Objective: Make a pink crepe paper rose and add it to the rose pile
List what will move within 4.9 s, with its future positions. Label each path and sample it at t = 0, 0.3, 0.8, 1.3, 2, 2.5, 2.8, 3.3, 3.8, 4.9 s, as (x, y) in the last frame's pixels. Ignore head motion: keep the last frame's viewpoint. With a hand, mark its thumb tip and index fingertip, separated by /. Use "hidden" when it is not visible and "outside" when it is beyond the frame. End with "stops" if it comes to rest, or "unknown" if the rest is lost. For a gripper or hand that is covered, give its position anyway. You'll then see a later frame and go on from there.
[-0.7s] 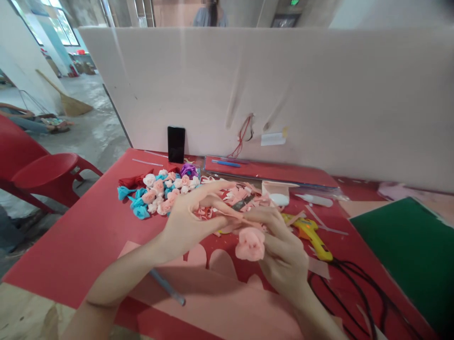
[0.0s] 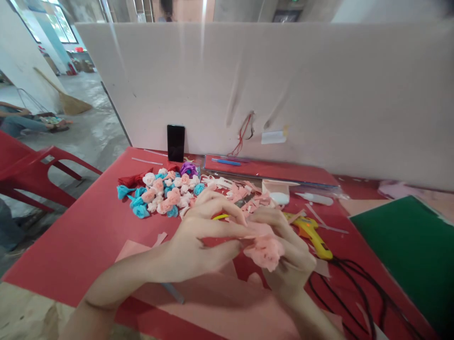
pink crepe paper rose: (266, 251) (264, 247) (254, 241) (251, 231) (245, 220) (237, 228) (235, 233) (231, 230) (234, 233) (256, 218)
pink crepe paper petal: (254, 233) (254, 225) (248, 224) (248, 215) (251, 209) (253, 225) (250, 228) (243, 244) (238, 252) (244, 236)
left hand: (247, 235)/(256, 239) (244, 233)/(251, 242) (248, 234)/(243, 243) (249, 234)/(250, 242) (251, 231)/(252, 229) (248, 244)/(241, 235) (246, 251)/(247, 247) (246, 243)/(240, 250) (250, 252)/(240, 253) (244, 225)/(255, 227)
right hand: (252, 234)/(243, 242) (247, 237)/(239, 242) (247, 232)/(246, 250) (250, 231)/(249, 209) (256, 224)/(254, 234) (262, 235)/(265, 254) (260, 241)/(260, 254) (259, 249)/(256, 256) (243, 246)/(247, 262) (255, 235)/(254, 256)

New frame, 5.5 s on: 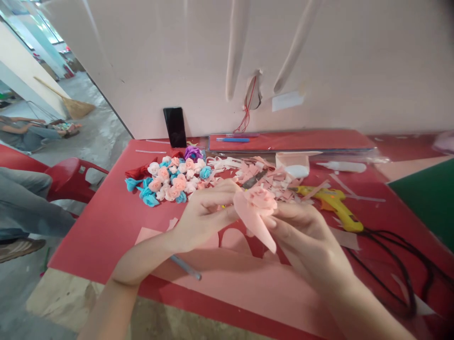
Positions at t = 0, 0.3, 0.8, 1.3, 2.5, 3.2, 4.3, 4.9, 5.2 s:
pink crepe paper rose: (260, 200) (258, 204) (254, 206) (250, 201) (249, 195) (268, 241) (261, 247) (264, 214) (259, 205)
left hand: (253, 206)/(274, 222) (267, 230)/(272, 228) (269, 220)/(261, 226) (262, 214)/(258, 219) (256, 208)/(261, 218) (270, 247)/(258, 260) (238, 229)/(254, 230) (257, 222)/(244, 226) (247, 213)/(241, 215)
right hand: (260, 220)/(249, 230) (251, 218)/(246, 233) (253, 215)/(254, 248) (248, 215)/(247, 243) (251, 208)/(250, 235) (268, 233)/(248, 245) (268, 238)/(262, 246) (260, 220)/(260, 233) (258, 215)/(257, 230)

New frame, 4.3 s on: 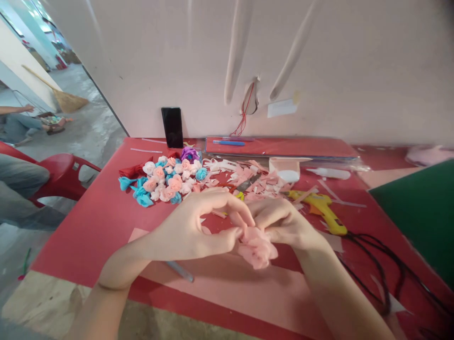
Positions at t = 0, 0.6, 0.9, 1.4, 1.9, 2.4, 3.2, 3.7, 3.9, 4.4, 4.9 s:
pink crepe paper rose: (257, 248) (261, 216) (256, 208) (262, 224) (267, 255) (252, 255) (244, 257) (237, 248) (235, 248) (229, 244) (226, 242)
left hand: (234, 231)/(250, 232) (254, 224)/(241, 228) (245, 215)/(238, 218) (266, 236)/(241, 240) (258, 235)/(264, 238) (254, 234)/(252, 246) (251, 243)/(251, 257) (250, 247)/(240, 264) (250, 248)/(239, 266) (237, 255)/(234, 251) (234, 250)/(229, 254)
right hand: (264, 240)/(258, 248) (256, 222)/(256, 235) (255, 218)/(253, 232) (263, 224)/(255, 246) (267, 240)/(258, 243) (261, 250)/(253, 250) (251, 255)/(254, 259) (240, 251)/(261, 259) (243, 254)/(253, 263) (239, 249)/(253, 254) (236, 255)/(243, 252)

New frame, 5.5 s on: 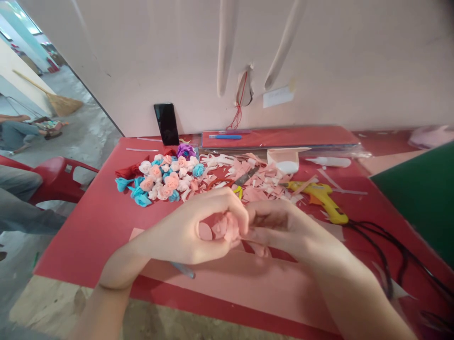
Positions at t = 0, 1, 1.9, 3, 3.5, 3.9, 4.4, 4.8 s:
pink crepe paper rose: (227, 228) (262, 237) (269, 236) (257, 258) (255, 266) (257, 266) (262, 241) (246, 216)
left hand: (228, 236)/(240, 238) (247, 229)/(250, 235) (257, 235)/(265, 219) (262, 262)/(269, 249) (256, 267)/(265, 260) (260, 269)/(267, 257) (248, 214)/(275, 231) (257, 224)/(262, 225)
right hand: (235, 235)/(244, 241) (251, 242)/(245, 239) (270, 217)/(266, 216) (278, 236)/(259, 245) (254, 248)/(255, 259) (257, 252)/(252, 261) (267, 226)/(258, 225) (257, 213)/(247, 211)

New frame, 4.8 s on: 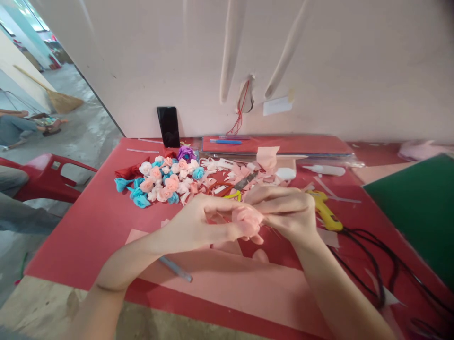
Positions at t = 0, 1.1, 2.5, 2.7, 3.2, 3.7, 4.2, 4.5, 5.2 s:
pink crepe paper rose: (248, 220) (252, 241) (246, 209) (240, 204) (238, 200) (240, 199) (240, 199) (255, 198) (278, 212)
pink crepe paper petal: hidden hidden (201, 238) (201, 238) (201, 238) (201, 238) (201, 240) (210, 250) (256, 199)
left hand: (258, 228)/(262, 229) (256, 238)/(267, 245) (222, 193)/(224, 203) (212, 220)/(214, 224) (198, 232)/(197, 233) (199, 231)/(194, 238) (197, 231)/(193, 235) (205, 237)/(201, 241) (249, 205)/(254, 192)
right hand: (257, 218)/(249, 215) (255, 243)/(252, 257) (245, 215)/(243, 227) (241, 212)/(241, 224) (239, 212)/(244, 222) (241, 209)/(244, 221) (240, 210)/(242, 220) (249, 207)/(250, 218) (267, 207)/(260, 224)

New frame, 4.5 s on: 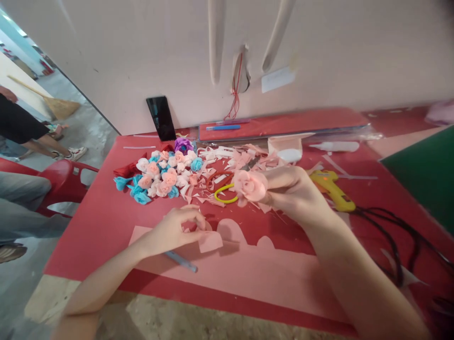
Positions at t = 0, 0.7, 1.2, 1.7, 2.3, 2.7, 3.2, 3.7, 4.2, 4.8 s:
pink crepe paper rose: (250, 186) (273, 199) (270, 201) (266, 209) (256, 207) (256, 206) (254, 204) (250, 193) (261, 183) (242, 181)
pink crepe paper petal: (211, 242) (245, 188) (245, 191) (253, 194) (250, 189) (250, 187) (249, 185) (239, 178) (238, 192) (258, 190)
left hand: (205, 229)/(201, 233) (239, 194)/(241, 179) (237, 194)/(257, 192) (244, 204)/(260, 204) (240, 200)/(246, 216) (237, 202)/(241, 220) (238, 202)/(227, 220) (239, 198)/(238, 213) (244, 190)/(244, 210) (244, 190)/(250, 202)
right hand: (243, 196)/(245, 207) (261, 195)/(254, 214) (255, 193)/(247, 208) (256, 194)/(246, 206) (247, 198)/(242, 207) (244, 198)/(244, 177) (246, 199)/(240, 205) (249, 195)/(240, 203) (244, 201)/(249, 212) (255, 190)/(255, 213)

